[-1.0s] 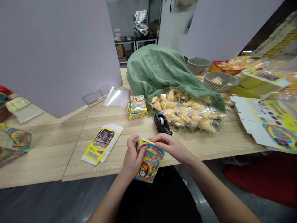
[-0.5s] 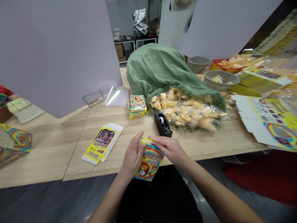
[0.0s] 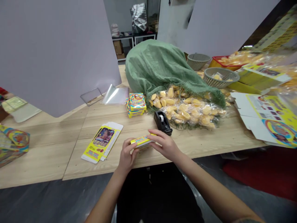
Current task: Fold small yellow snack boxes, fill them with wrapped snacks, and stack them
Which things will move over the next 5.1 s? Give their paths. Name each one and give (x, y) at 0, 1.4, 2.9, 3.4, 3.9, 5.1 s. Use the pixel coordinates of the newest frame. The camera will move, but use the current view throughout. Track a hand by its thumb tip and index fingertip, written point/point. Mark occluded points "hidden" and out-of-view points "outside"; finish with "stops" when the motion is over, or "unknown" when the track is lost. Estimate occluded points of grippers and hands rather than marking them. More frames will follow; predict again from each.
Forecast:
colorful yellow snack box: (142, 142) (147, 137) (145, 135) (140, 117) (137, 98) (137, 98)
colorful yellow snack box: (102, 142) (102, 142) (102, 142) (102, 142) (100, 140) (148, 156)
left hand: (137, 147)/(138, 143) (143, 141)/(143, 134) (139, 143)/(140, 135) (117, 142)/(112, 135) (107, 150)/(109, 137) (142, 149)/(133, 136)
right hand: (152, 143)/(147, 137) (168, 123)/(168, 127) (150, 140)/(155, 128) (144, 108)/(146, 100) (141, 119)/(142, 114) (155, 140)/(159, 127)

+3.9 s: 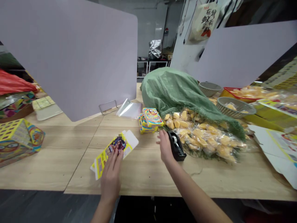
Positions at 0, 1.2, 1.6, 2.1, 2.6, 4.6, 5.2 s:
colorful yellow snack box: (114, 153) (165, 184) (164, 201) (161, 201) (162, 199) (156, 157) (160, 156)
left hand: (118, 166)/(124, 152) (160, 173)/(148, 155) (157, 169)/(154, 162) (158, 168)/(149, 157) (158, 172)/(149, 155) (156, 167)/(155, 164) (158, 167)/(165, 162)
right hand: (157, 138)/(157, 133) (175, 166)/(178, 151) (177, 173)/(178, 175) (179, 171)/(168, 168) (170, 165)/(164, 160) unknown

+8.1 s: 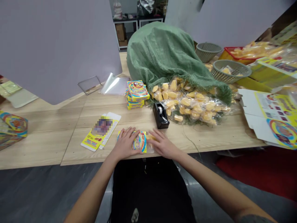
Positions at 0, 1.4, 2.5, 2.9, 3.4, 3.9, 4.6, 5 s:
colorful yellow snack box: (134, 142) (134, 140) (131, 140) (132, 142) (132, 142) (131, 141) (131, 145) (150, 146)
wrapped yellow snack: (178, 118) (178, 118) (158, 144) (153, 145) (150, 143) (148, 146) hidden hidden
left hand: (142, 153)/(140, 131) (140, 150)/(139, 131) (157, 139)/(157, 140) (139, 155)/(135, 132) (139, 155)/(135, 132) (139, 153)/(134, 132) (137, 147)/(134, 135) (145, 146)/(141, 128)
right hand: (154, 145)/(147, 140) (148, 136)/(143, 136) (174, 129)/(170, 122) (153, 150)/(150, 138) (155, 149)/(147, 143) (153, 145)/(148, 140) (158, 143)/(158, 145) (164, 133)/(154, 127)

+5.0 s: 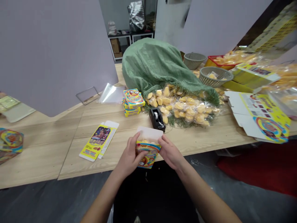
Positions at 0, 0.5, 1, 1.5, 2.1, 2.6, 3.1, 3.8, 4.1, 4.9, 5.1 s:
colorful yellow snack box: (148, 151) (145, 162) (146, 159) (146, 166) (142, 145) (134, 140) (135, 140) (133, 139) (135, 139) (131, 98) (132, 97)
colorful yellow snack box: (99, 141) (99, 141) (99, 141) (99, 141) (99, 141) (99, 141) (99, 141) (99, 141) (99, 141) (105, 143) (107, 142)
left hand: (143, 151)/(138, 133) (138, 149)/(136, 140) (143, 152)/(133, 138) (139, 149)/(142, 143) (136, 144)/(137, 140) (129, 143)/(129, 140) (129, 143)/(130, 139) (130, 146)/(133, 142) (130, 146)/(134, 138) (108, 148)/(110, 138) (116, 146)/(114, 139)
right hand: (160, 137)/(152, 132) (157, 146)/(148, 141) (150, 144)/(143, 138) (153, 150)/(145, 140) (153, 144)/(147, 138) (161, 122)/(162, 123) (163, 132)/(160, 134) (137, 140)/(140, 125) (136, 140)/(143, 124) (141, 99)/(144, 98) unknown

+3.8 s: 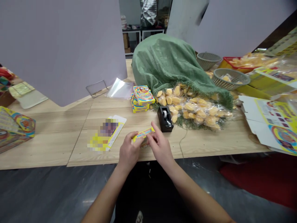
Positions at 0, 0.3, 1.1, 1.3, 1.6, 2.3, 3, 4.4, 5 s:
colorful yellow snack box: (143, 135) (145, 135) (144, 94) stops
colorful yellow snack box: (107, 133) (107, 133) (111, 137) (113, 135) (116, 135) (144, 149) (151, 146) (150, 168) (152, 162)
left hand: (140, 141)/(143, 137) (140, 141)/(145, 134) (115, 141)/(118, 132) (123, 140)/(121, 133) (124, 143)/(128, 136) (146, 152)/(147, 144) (144, 142)/(127, 126) (145, 143)/(141, 135) (148, 145)/(138, 133)
right hand: (148, 136)/(151, 122) (147, 136)/(154, 121) (154, 96)/(156, 95) unknown

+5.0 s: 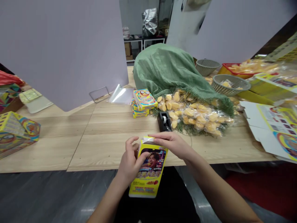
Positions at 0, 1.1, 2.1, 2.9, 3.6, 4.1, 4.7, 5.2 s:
colorful yellow snack box: (148, 168) (148, 156) (145, 140) (147, 138) (140, 145) (138, 147) (138, 147) (135, 146)
wrapped yellow snack: hidden hidden (179, 127) (179, 127) (179, 127) (195, 127) (191, 143) (162, 155)
left hand: (146, 151)/(137, 139) (139, 145)/(139, 137) (139, 142)/(141, 138) (142, 146)/(148, 136) (140, 156)/(141, 145) (145, 148)/(148, 141) (167, 150)/(164, 141) (144, 158)/(143, 138)
right hand: (153, 142)/(147, 138) (167, 141)/(165, 136) unknown

